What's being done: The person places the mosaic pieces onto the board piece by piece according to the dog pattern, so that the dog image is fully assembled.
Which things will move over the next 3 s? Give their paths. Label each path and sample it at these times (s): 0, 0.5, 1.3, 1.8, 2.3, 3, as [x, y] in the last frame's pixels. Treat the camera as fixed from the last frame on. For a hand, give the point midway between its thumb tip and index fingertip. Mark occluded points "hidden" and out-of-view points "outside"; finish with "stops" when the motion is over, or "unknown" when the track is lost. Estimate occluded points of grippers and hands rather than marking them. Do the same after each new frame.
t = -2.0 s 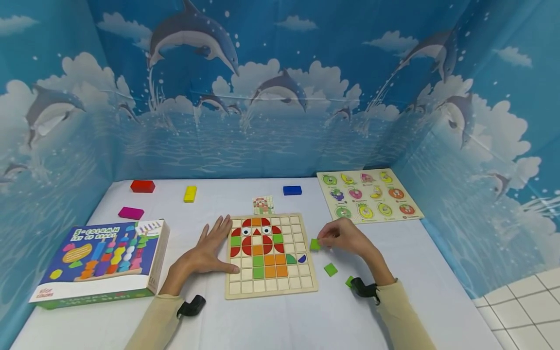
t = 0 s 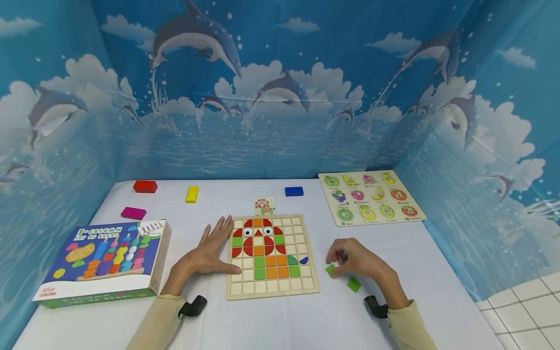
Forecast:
green square mosaic tile: [332, 269] [332, 268] [264, 285] stops
right hand: [338, 270] [337, 272] [271, 282] [266, 285] [309, 279] [363, 288]

